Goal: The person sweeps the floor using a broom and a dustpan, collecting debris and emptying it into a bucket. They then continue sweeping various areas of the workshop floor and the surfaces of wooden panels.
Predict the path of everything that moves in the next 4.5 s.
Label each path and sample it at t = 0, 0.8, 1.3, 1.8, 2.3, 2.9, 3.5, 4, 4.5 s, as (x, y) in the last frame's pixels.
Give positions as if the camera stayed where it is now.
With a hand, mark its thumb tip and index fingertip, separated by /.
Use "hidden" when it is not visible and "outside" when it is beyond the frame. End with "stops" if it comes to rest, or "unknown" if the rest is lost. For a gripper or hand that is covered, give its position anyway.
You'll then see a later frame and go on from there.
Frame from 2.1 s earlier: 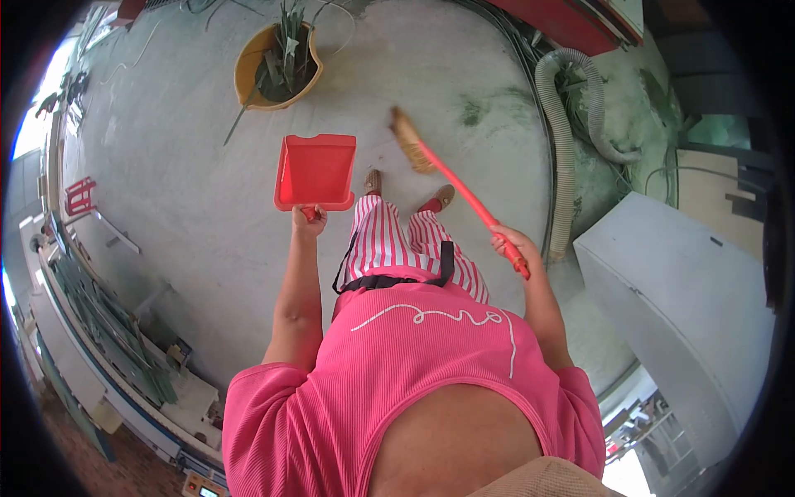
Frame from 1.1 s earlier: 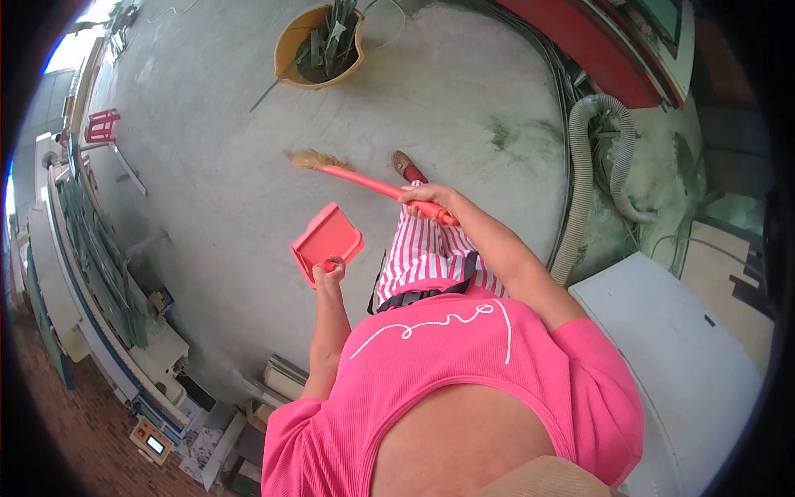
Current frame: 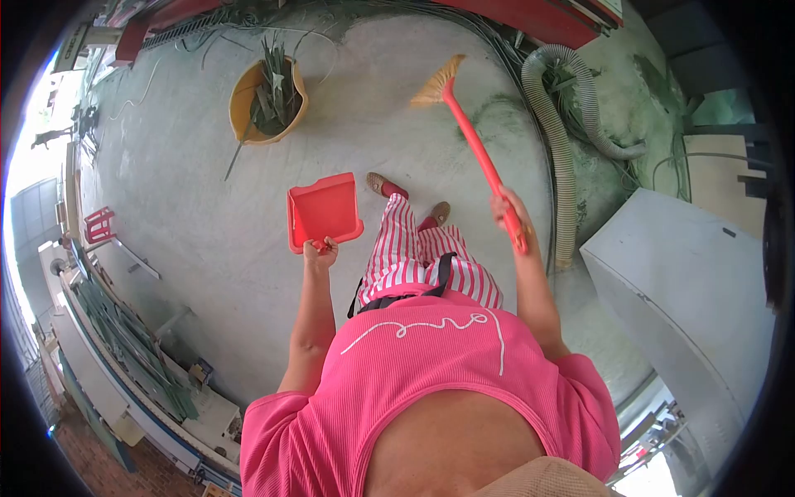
red-handled straw broom: (470, 134) (505, 164) (519, 152) (511, 179) (529, 188) (490, 175) (499, 191) (510, 160) (467, 136)
red plastic dustpan: (323, 212) (322, 217) (334, 208) (323, 232) (329, 210) (323, 232) (326, 227) (332, 216) (317, 262)
left hand: (313, 239)/(320, 241) (317, 240)/(320, 241) (326, 234)/(327, 238) (317, 255)/(322, 257) (320, 235)/(327, 232) (319, 257)/(323, 257) (319, 247)/(327, 245) (324, 244)/(331, 242) (322, 287)/(330, 288)
right hand: (503, 187)/(502, 197) (524, 206)/(520, 208) (539, 238)/(549, 218) (531, 231)/(532, 224) (534, 228)/(535, 221) (528, 240)/(526, 223) (508, 226)/(507, 223) (523, 223)/(525, 206) (502, 167)/(494, 154)

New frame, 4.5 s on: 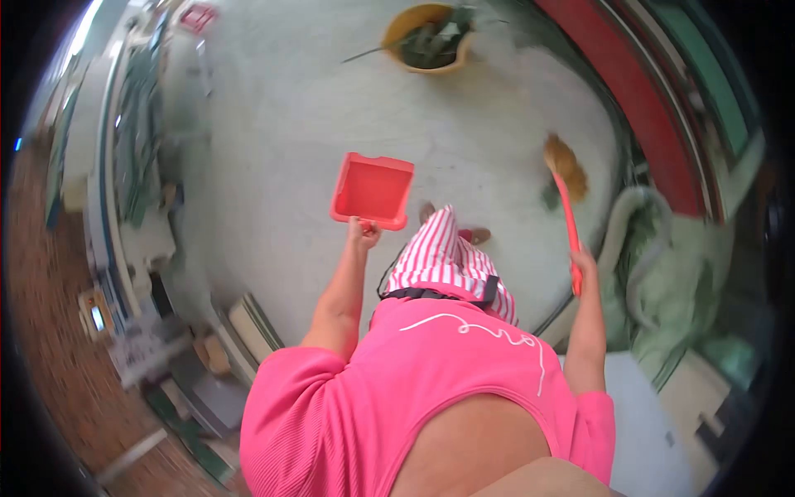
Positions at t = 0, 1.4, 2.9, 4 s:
red-handled straw broom: (566, 205) (530, 223) (567, 205) (574, 217)
red plastic dustpan: (373, 191) (377, 262) (473, 154) (497, 158)
left hand: (358, 215)/(365, 221) (376, 267)/(384, 268) (466, 167)/(471, 170) (486, 170)/(487, 175)
right hand: (570, 250)/(572, 236) (537, 258)/(533, 266) (599, 248)/(593, 243) (595, 272)/(590, 272)

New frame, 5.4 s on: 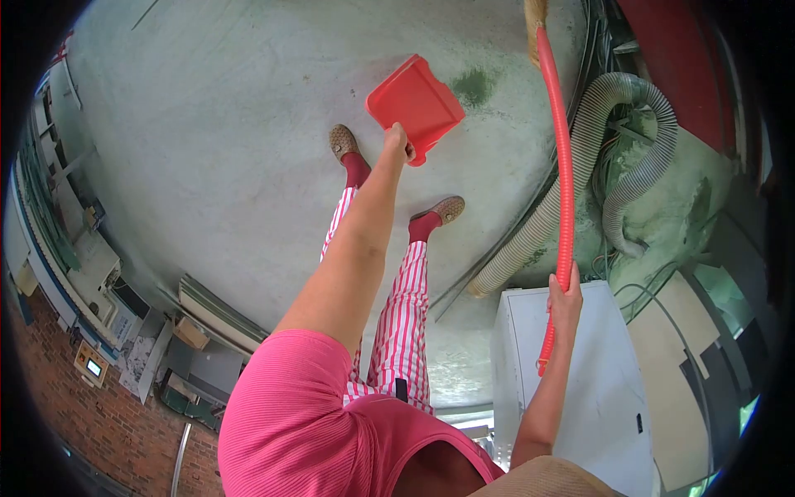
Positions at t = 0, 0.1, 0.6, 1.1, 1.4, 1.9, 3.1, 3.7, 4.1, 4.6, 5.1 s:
red-handled straw broom: (563, 143) (558, 140) (474, 172) (543, 189) (476, 188) (491, 186) (530, 212) (404, 219) (423, 142) (392, 235) (379, 189)
red plastic dustpan: (415, 107) (419, 104) (411, 104) (410, 118) (407, 121) (402, 130) (389, 140) (378, 150) (364, 152) (351, 163) (225, 143)
left hand: (399, 129)/(402, 133) (403, 123)/(407, 127) (400, 120)/(404, 125) (392, 141)/(397, 145) (391, 146)/(397, 151) (386, 157)/(388, 162) (374, 169)/(377, 171) (372, 176)/(373, 180) (359, 182)/(359, 186) (351, 181)/(355, 184) (233, 183)/(245, 181)
right hand: (556, 279)/(573, 262) (556, 269)/(573, 253) (507, 310)/(523, 289) (527, 342)/(548, 321) (488, 330)/(503, 306) (509, 366)/(529, 339) (503, 341)/(526, 319) (435, 383)/(451, 352) (465, 267)/(482, 228) (460, 386)/(472, 351) (423, 460)/(445, 437)

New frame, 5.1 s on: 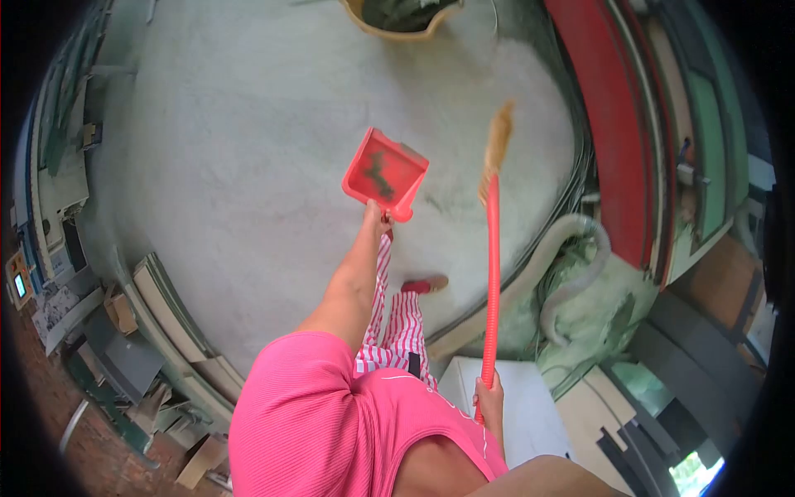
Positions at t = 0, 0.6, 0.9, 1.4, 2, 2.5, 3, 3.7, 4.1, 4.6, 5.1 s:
red-handled straw broom: (493, 236) (493, 223) (511, 112) (525, 39) (508, 37) (505, 21) (503, 16) (488, 129) (429, 175) (290, 242) (207, 273)
red plastic dustpan: (385, 174) (295, 54) outside outside outside outside outside outside outside (476, 30) (349, 21)
left hand: (375, 200)/(384, 203) (295, 77)/(307, 81) (332, 15)/(339, 16) outside outside outside outside outside outside outside outside
right hand: (479, 381)/(488, 368) (485, 338)/(488, 332) (516, 264)/(519, 258) (558, 148)/(561, 146) (510, 100)/(515, 107) (509, 70)/(514, 78) (508, 77)/(514, 88) (397, 212)/(406, 219) (318, 177)/(321, 183) (216, 189)/(216, 189) (215, 275)/(209, 273)

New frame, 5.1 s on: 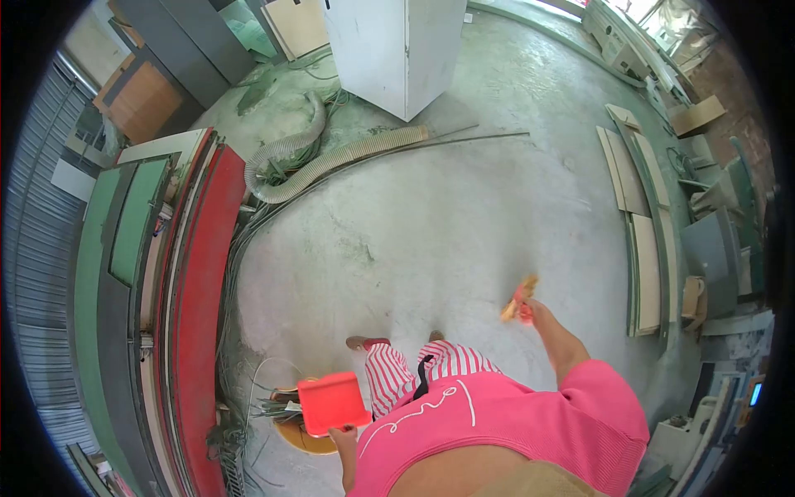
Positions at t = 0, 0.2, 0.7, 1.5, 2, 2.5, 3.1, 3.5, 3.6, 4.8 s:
red-handled straw broom: (523, 304) (482, 300) (401, 266) (608, 314) (607, 317) (635, 219) (671, 198) (685, 269) (682, 276) (689, 162)
red plastic dustpan: (333, 401) (347, 421) (307, 345) (437, 233) (493, 200) (547, 152) (590, 140) (614, 144) (617, 145) (626, 134)
left hand: (327, 420)/(332, 420) (330, 422)/(335, 422) (301, 357)/(305, 359) (417, 237)/(423, 241) (474, 208)/(479, 213) (538, 154)/(542, 159) (580, 135)/(581, 136) (612, 137)/(612, 140) (614, 139)/(615, 142) (623, 129)/(623, 131)
right hand: (518, 299)/(521, 304) (467, 313)/(469, 316) (418, 279)/(422, 284) (601, 327)/(598, 332) (613, 310)/(612, 314) (634, 217)/(632, 219) (678, 218)/(675, 217) (686, 267)/(687, 268) (685, 274)/(686, 275) (699, 178)/(696, 181)

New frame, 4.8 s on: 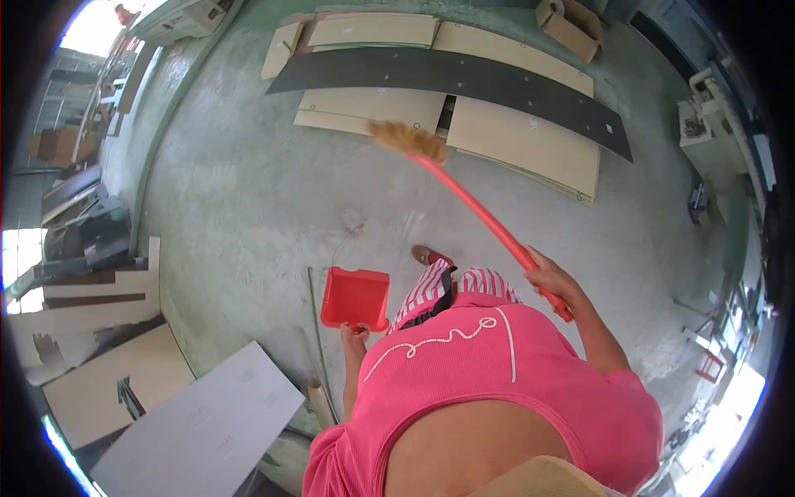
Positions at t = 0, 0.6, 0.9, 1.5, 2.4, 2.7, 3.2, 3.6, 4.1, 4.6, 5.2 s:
red-handled straw broom: (466, 199) (569, 178) (466, 143) (481, 42) (596, 89) (494, 35) (472, 2) (598, 52) (599, 80) (468, 40) (399, 13)
red plastic dustpan: (355, 298) (334, 242) (340, 281) (361, 229) (368, 136) (374, 147) (372, 108) (376, 158) (365, 183) (373, 142) (356, 213)
left hand: (350, 321)/(354, 319) (320, 271)/(326, 270) (317, 286)/(322, 285) (329, 233)/(333, 233) (351, 162)/(356, 163) (343, 161)/(347, 160) (357, 123)/(358, 123) (359, 178)/(358, 180) (354, 208)/(358, 212) (361, 168)/(362, 170) (348, 232)/(355, 230)
right hand: (529, 275)/(524, 251) (562, 204)/(562, 208) (481, 192)/(485, 183) (531, 95)/(524, 90) (594, 110)/(594, 114) (524, 66)/(522, 67) (516, 30)/(507, 32) (600, 70)/(601, 73) (596, 85)/(598, 88) (479, 67)/(482, 63) (463, 37)/(458, 37)

